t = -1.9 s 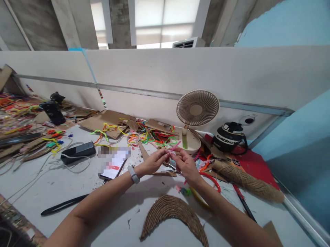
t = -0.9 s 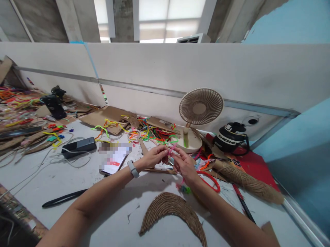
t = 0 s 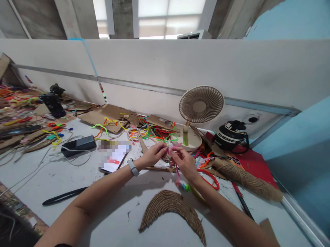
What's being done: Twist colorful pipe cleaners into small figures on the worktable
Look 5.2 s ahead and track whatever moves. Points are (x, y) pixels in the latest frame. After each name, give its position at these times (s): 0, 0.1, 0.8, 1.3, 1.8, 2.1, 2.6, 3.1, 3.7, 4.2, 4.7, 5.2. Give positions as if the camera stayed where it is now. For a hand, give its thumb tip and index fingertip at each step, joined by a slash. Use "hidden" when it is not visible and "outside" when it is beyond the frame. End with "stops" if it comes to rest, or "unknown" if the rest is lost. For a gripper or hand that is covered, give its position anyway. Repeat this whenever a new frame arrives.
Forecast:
pink pipe cleaner: (171, 151) (171, 149) (170, 151) (170, 150) (170, 160) (172, 157) (172, 160) (175, 157) (174, 160) (174, 160) (171, 154) (167, 153)
left hand: (169, 149)/(166, 153) (168, 148)/(165, 152) (169, 150)/(166, 152) (169, 145)/(165, 156) (169, 158)/(161, 162) (169, 157)/(166, 163) (172, 161)/(170, 166) (170, 157)/(172, 159) (171, 160)/(172, 164) (172, 161)/(174, 165) (173, 153)/(172, 157) (167, 144)/(165, 158)
right hand: (171, 152)/(170, 151) (168, 153)/(169, 154) (171, 156)/(170, 155) (173, 155)/(168, 153) (172, 159)/(169, 159) (177, 156)/(175, 157) (176, 157)/(174, 158) (183, 153)/(180, 154) (179, 156)/(176, 157) (178, 156)/(175, 157) (173, 158)/(173, 161) (174, 155)/(171, 155)

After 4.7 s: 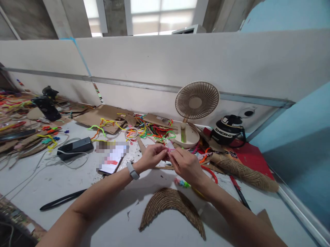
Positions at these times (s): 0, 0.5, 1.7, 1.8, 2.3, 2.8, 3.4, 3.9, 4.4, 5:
pink pipe cleaner: (168, 152) (164, 151) (165, 146) (165, 148) (167, 155) (171, 148) (170, 150) (171, 151) (168, 152) (169, 154)
left hand: (170, 151)/(169, 154) (164, 142)/(162, 156) (164, 144)/(161, 150) (165, 145)/(162, 151) (164, 145)/(165, 159) (165, 148)/(168, 150) (167, 150)/(168, 154) (167, 150)/(164, 155) stops
right hand: (170, 155)/(171, 158) (171, 152)/(168, 153) (166, 155)/(168, 159) (168, 156)/(169, 159) (175, 155)/(172, 155) (178, 150)/(176, 150) (176, 153)/(173, 153) (173, 155)/(171, 155) (172, 154)/(172, 157) (171, 156)/(170, 157)

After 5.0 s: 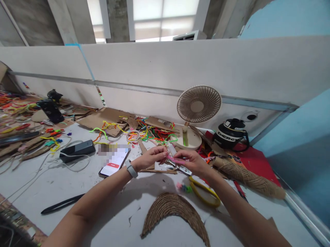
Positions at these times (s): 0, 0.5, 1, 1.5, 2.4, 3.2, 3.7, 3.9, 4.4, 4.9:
pink pipe cleaner: (171, 158) (170, 162) (171, 161) (174, 159) (173, 163) (173, 163) (173, 162) (173, 162) (172, 160) (170, 151)
left hand: (167, 153)/(165, 158) (169, 163)/(165, 167) (172, 163)/(168, 169) (168, 157)/(171, 158) (170, 162)/(170, 166) (173, 165)/(173, 168) (172, 164)/(172, 167) (172, 163)/(171, 167) (172, 162)/(171, 165) (169, 152)/(168, 154)
right hand: (173, 161)/(172, 161) (174, 163)/(173, 164) (175, 162)/(173, 163) (180, 157)/(179, 158) (178, 162)/(176, 163) (176, 161)/(176, 163) (175, 161)/(175, 162) (175, 160)/(175, 162) (175, 159)/(178, 162) (173, 155)/(173, 158)

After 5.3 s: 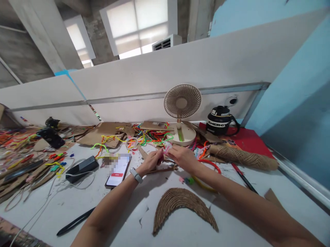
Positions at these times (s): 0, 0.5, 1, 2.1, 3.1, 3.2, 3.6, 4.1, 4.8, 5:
left hand: (162, 148)/(162, 160) (161, 147)/(160, 156) (157, 145)/(157, 154) (159, 148)/(161, 155) (163, 153)/(165, 160) (166, 155)/(167, 160) (163, 153)/(164, 153) stops
right hand: (168, 153)/(169, 155) (165, 156)/(166, 158) (168, 154)/(170, 157) (169, 154)/(171, 155) (173, 150)/(175, 151) (173, 149)/(175, 150) (174, 143)/(176, 146) (167, 153)/(169, 155) stops

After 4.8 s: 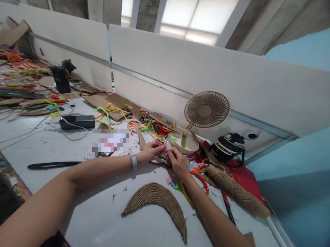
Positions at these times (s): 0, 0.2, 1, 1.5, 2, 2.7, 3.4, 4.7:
left hand: (166, 146)/(164, 147) (166, 145)/(165, 147) (168, 153)/(166, 156) (169, 151)/(165, 155) (169, 149)/(165, 154) (168, 150)/(164, 154) (168, 149)/(164, 154) (166, 146)/(163, 152)

